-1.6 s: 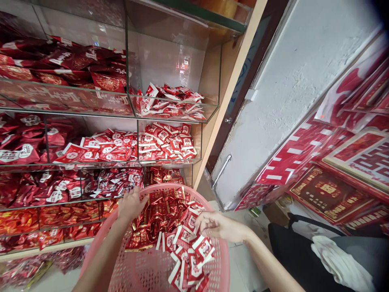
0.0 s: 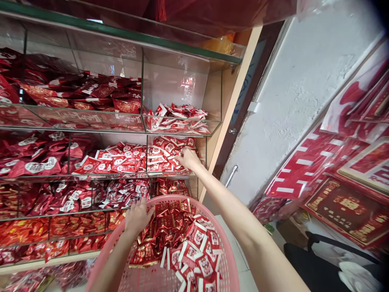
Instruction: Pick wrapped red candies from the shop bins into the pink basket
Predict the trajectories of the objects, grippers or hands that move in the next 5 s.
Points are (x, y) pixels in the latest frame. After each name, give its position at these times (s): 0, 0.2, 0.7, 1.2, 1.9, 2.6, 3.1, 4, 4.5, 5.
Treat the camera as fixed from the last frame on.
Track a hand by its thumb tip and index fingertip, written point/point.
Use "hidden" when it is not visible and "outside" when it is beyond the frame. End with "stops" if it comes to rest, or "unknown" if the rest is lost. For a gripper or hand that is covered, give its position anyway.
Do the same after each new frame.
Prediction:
pink plastic basket: (165, 255) (166, 258) (165, 262) (164, 265) (164, 264) (165, 264) stops
red candy with white ends: (181, 157) (180, 157) (185, 157) (192, 224) (201, 232) hidden hidden hidden hidden hidden
red candy with white ends: hidden hidden hidden hidden hidden hidden hidden (177, 158) (192, 198) (202, 221)
right hand: (177, 156)/(181, 156) (176, 158)/(181, 156) (181, 160)/(184, 155) (191, 235)/(186, 216) (208, 243)/(202, 229) (225, 271)/(220, 262) (189, 176)/(190, 170) (175, 161)/(178, 153) (194, 205)/(191, 194) (207, 231)/(200, 223)

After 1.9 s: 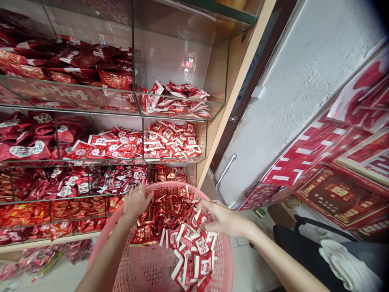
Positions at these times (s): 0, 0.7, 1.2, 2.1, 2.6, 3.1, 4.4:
red candy with white ends: hidden hidden hidden (175, 144) (190, 184) (199, 206) hidden
right hand: (205, 226)/(199, 214) (220, 251)/(216, 242) (187, 163)/(189, 157) (173, 148)/(176, 139) (192, 191)/(189, 180) (204, 215)/(198, 208) (197, 177)/(195, 176)

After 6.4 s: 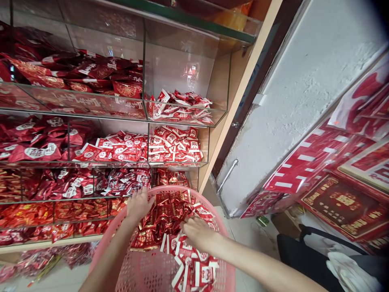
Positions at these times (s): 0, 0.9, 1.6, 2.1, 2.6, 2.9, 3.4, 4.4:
pink plastic basket: (165, 247) (165, 247) (164, 253) (170, 270) (159, 273) (148, 270) (107, 287) outside
left hand: (154, 196)/(146, 188) (154, 196)/(146, 189) (157, 196)/(148, 193) (164, 199)/(150, 199) (138, 200)/(137, 202) (127, 207)/(125, 212) (87, 225)/(89, 224) (26, 257)/(46, 244)
right hand: (190, 237)/(185, 232) (184, 233)/(181, 230) (213, 199)/(211, 202) (201, 195)/(198, 202) (188, 195)/(192, 202) (178, 197)/(184, 205) (153, 209)/(160, 218) (117, 237)/(127, 247)

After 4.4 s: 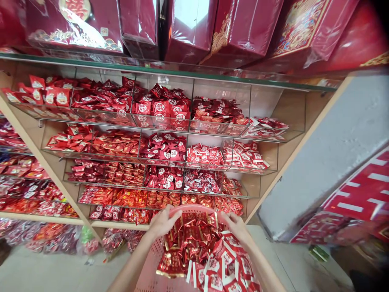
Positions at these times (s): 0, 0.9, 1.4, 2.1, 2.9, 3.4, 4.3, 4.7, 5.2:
pink plastic basket: (196, 255) (221, 272) (227, 268) (208, 246) (157, 230) (149, 229) (148, 218) stops
left hand: (181, 211)/(175, 210) (203, 214)/(193, 210) (207, 210)/(196, 207) (192, 199)/(185, 197) (151, 189)/(145, 197) (149, 187)/(143, 195) stops
right hand: (222, 213)/(227, 223) (244, 213)/(247, 222) (247, 211)/(249, 220) (230, 202)/(230, 209) (176, 191)/(178, 198) (174, 191)/(175, 196) (177, 182)/(178, 189) (175, 156)/(177, 154) (175, 148)/(171, 145)

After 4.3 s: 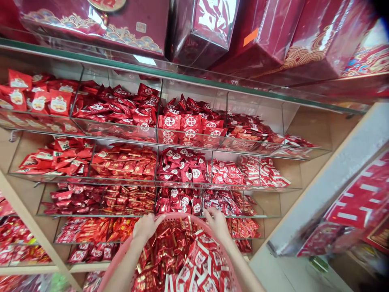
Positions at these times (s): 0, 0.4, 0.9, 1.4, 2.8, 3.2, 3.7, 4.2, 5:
pink plastic basket: (170, 264) (170, 264) (171, 262) (172, 265) (173, 287) (173, 287) (172, 280) (172, 275) (171, 276)
dark red candy packet with white heart: (196, 174) (196, 174) (196, 174) (198, 173) outside outside outside outside outside
right hand: (203, 208)/(204, 217) (204, 177)/(204, 173) (200, 167)/(195, 162) (199, 165)/(195, 164) outside outside outside (186, 193)/(182, 179) (188, 178)/(192, 160)

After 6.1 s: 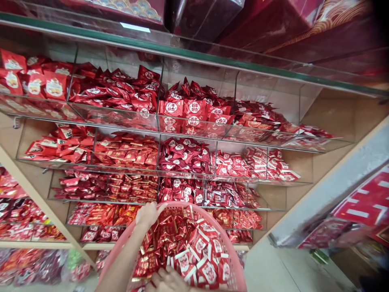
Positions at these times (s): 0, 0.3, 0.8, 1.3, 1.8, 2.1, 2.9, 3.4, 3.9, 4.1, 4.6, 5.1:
pink plastic basket: (174, 258) (173, 262) (171, 270) (173, 267) (173, 267) (172, 262) (171, 259) (172, 261) (172, 267) (172, 267) (173, 258) (172, 254)
dark red candy packet with white heart: (143, 291) (143, 289) outside (140, 286) (141, 286) (140, 285) (140, 283) (140, 285) (140, 284) (138, 283) (137, 282) hidden
dark red candy packet with white heart: (157, 291) (158, 291) (164, 287) outside outside (152, 289) (155, 286) (155, 287) (155, 288) (153, 291) hidden hidden
dark red candy packet with white heart: hidden hidden hidden hidden hidden hidden (182, 166) (188, 168) (161, 249) (155, 268) (147, 267) hidden
right hand: outside/(153, 287) outside/(160, 278) (177, 289)/(177, 275) outside outside outside/(158, 289) (179, 169)/(182, 166) (186, 167)/(184, 170) (170, 250)/(169, 255) (158, 283)/(159, 278) (144, 282)/(149, 272) (178, 165)/(180, 151)

